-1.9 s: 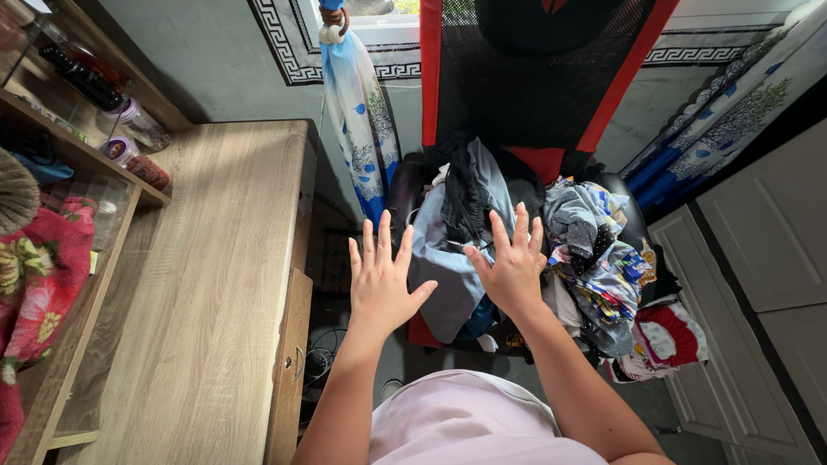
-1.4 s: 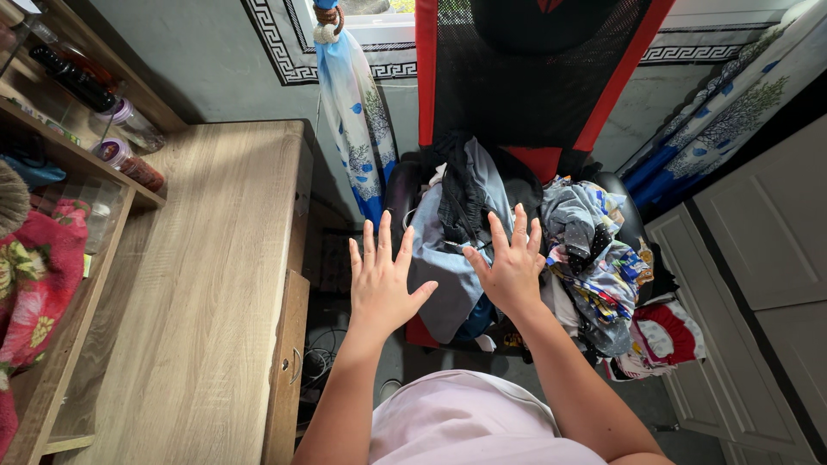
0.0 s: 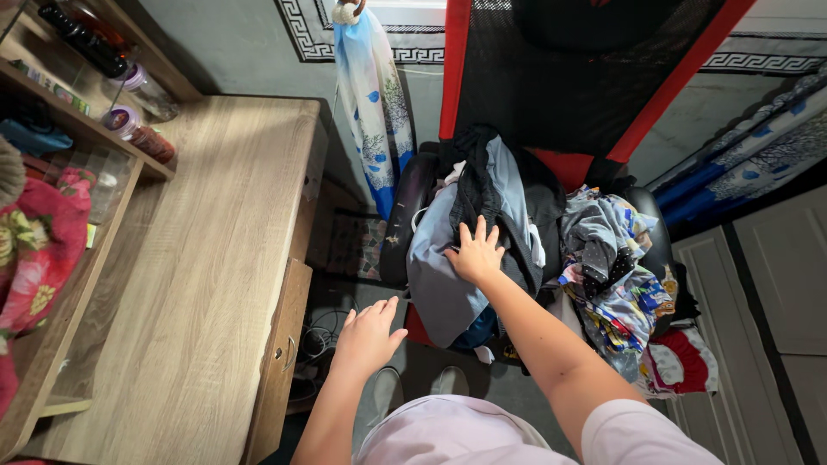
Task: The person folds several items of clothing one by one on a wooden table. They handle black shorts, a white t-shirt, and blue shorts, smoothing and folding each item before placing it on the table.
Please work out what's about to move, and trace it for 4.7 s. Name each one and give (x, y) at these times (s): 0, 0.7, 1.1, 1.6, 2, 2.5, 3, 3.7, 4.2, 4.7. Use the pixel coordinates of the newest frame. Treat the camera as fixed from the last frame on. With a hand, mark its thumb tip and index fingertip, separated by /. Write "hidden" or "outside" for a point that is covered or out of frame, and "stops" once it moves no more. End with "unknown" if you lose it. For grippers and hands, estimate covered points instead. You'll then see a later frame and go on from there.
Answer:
black shorts with grey lining: (468, 226) (455, 255) (454, 281) (405, 344) (328, 339) (343, 314) (290, 317) (300, 296) (310, 282) (266, 287)
left hand: (401, 334)/(391, 297) (404, 328)/(396, 290) (438, 235)/(400, 133) (403, 297)/(409, 275) (250, 268)/(261, 254) (343, 231)/(360, 187) (164, 225)/(206, 205) (250, 258)/(326, 232) (152, 272)/(182, 243) (282, 211)/(261, 164)
right hand: (446, 254)/(462, 225) (464, 228)/(468, 212) (505, 146)/(494, 125) (421, 184)/(376, 181) (401, 250)/(390, 224) (398, 269)/(383, 266) (385, 232)/(361, 235) (370, 269)/(363, 238) (545, 152)/(531, 147) (362, 275)/(353, 270)

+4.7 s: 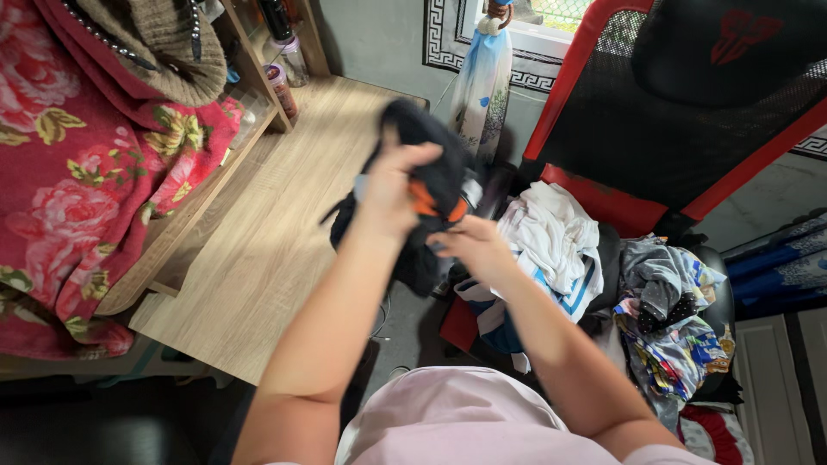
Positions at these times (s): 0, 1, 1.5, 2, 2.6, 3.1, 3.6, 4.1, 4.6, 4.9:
black shorts with grey lining: (424, 194) (432, 232) (448, 228) (408, 215) (482, 207) (444, 217) (427, 206) (424, 239) (394, 218) (410, 206)
left hand: (431, 151)/(421, 113) (389, 197)/(408, 186) (425, 151)/(425, 148) (383, 107)/(375, 106) (481, 242)/(478, 227) (326, 193)/(322, 195) (315, 176)/(287, 157) (272, 153)/(248, 149) (389, 115)/(377, 71) (448, 124)/(452, 79)
right hand: (450, 238)/(443, 232) (480, 209)/(463, 201) (493, 193)/(498, 184) (436, 261)/(438, 256) (507, 112)/(496, 115) (603, 162)/(586, 162) (603, 173)/(582, 183) (607, 199)/(583, 196) (502, 267)/(503, 235) (453, 252)/(480, 194)

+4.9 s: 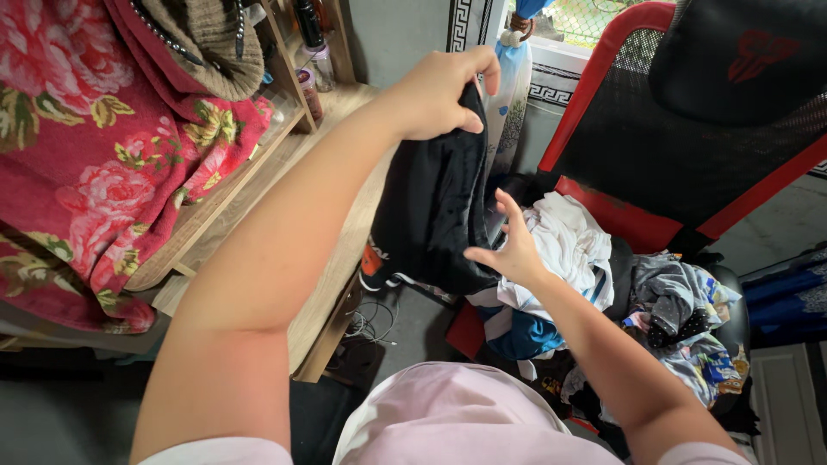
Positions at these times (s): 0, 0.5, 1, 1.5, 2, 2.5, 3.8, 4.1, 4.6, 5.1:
black shorts with grey lining: (433, 207) (437, 222) (489, 209) (480, 166) (422, 252) (463, 224) (303, 70) (282, 147) (295, 248) (309, 247)
left hand: (477, 128)/(484, 85) (444, 134)/(451, 129) (488, 253)/(446, 198) (459, 208)/(440, 168) (394, 154)/(405, 122) (419, 195)/(392, 158) unknown
right hand: (471, 256)/(501, 200) (488, 226)/(472, 216) (507, 144)/(502, 142) (508, 115)/(503, 128) (513, 178)/(510, 155) (503, 141)/(496, 136) (368, 47)/(370, 1) (299, 251)/(283, 224) (335, 336)/(305, 319) (336, 340)/(309, 324)

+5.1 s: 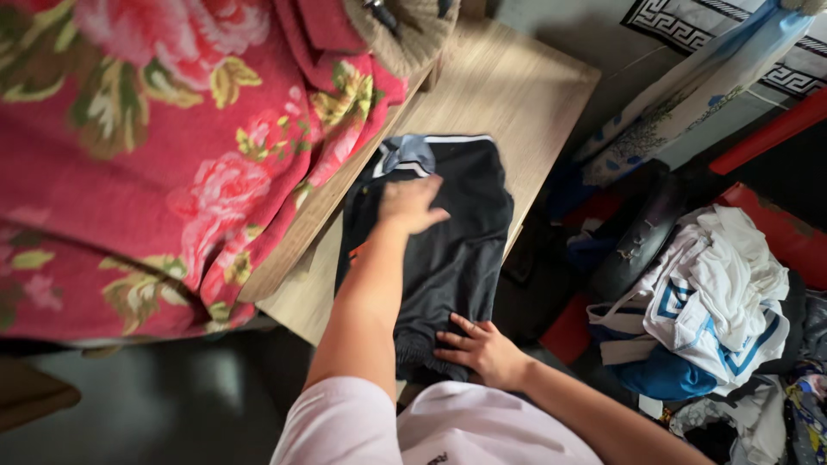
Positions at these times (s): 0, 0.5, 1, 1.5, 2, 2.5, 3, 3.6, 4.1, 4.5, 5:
black shorts with grey lining: (433, 252) (422, 234) (419, 222) (412, 200) (419, 208) (424, 197) (422, 239) (445, 377) outside outside (359, 408)
left hand: (439, 214)/(430, 178) (420, 292)/(429, 260) (326, 250)/(370, 273) (359, 228)/(351, 223) (377, 196)/(355, 200) (374, 195)/(344, 180) (379, 236)/(361, 238) (389, 359)/(376, 326) outside/(404, 463) (353, 463)/(349, 430) (332, 385)/(317, 361)
right hand: (468, 377)/(437, 354) (473, 374)/(439, 352) (476, 210)/(466, 219) (471, 196)/(468, 166) (477, 183)/(492, 177) (473, 185)/(491, 158) (483, 234)/(494, 236) (508, 344)/(496, 342) outside outside (402, 413)/(410, 401)

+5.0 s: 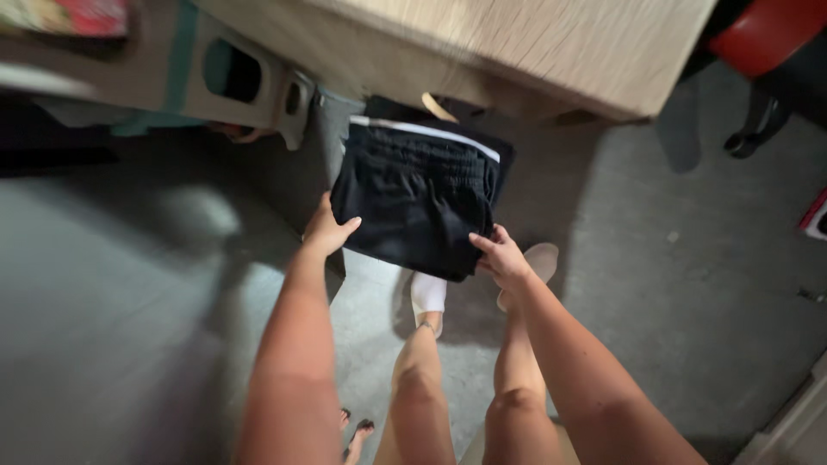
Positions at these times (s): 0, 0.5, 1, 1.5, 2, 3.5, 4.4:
black shorts with grey lining: (416, 200) (412, 200) (408, 198) (462, 125) (462, 125) hidden hidden
left hand: (356, 218)/(323, 192) (347, 221)/(329, 208) (325, 222)/(318, 219) (444, 282)/(441, 281) (766, 136)/(731, 135) unknown
right hand: (475, 232)/(479, 220) (474, 189)/(474, 186) (467, 237)/(476, 233) (516, 289)/(515, 287) outside unknown

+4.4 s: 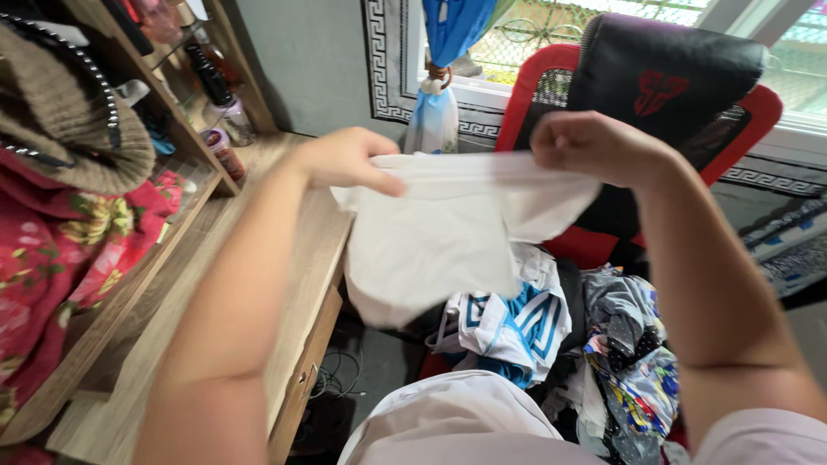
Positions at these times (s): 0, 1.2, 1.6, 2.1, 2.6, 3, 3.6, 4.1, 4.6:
white t-shirt: (446, 226) (500, 149) (515, 230) (477, 241) (470, 265) (531, 289) (507, 243) (489, 295) (478, 256)
left hand: (399, 192)/(402, 174) (360, 21)/(369, 22) (560, 197)/(524, 135) (487, 168)/(496, 174) (556, 226)/(558, 222) (444, 391)/(479, 354) (486, 287)/(498, 283) (366, 210)/(384, 201) (355, 229)/(373, 219)
right hand: (540, 159)/(538, 157) (639, 108)/(627, 107) (565, 99)/(551, 92) (519, 197)/(529, 161) (550, 240)/(538, 248) (533, 226)/(527, 233) (527, 200)/(534, 213) (586, 197)/(567, 212) (755, 192)/(730, 199)

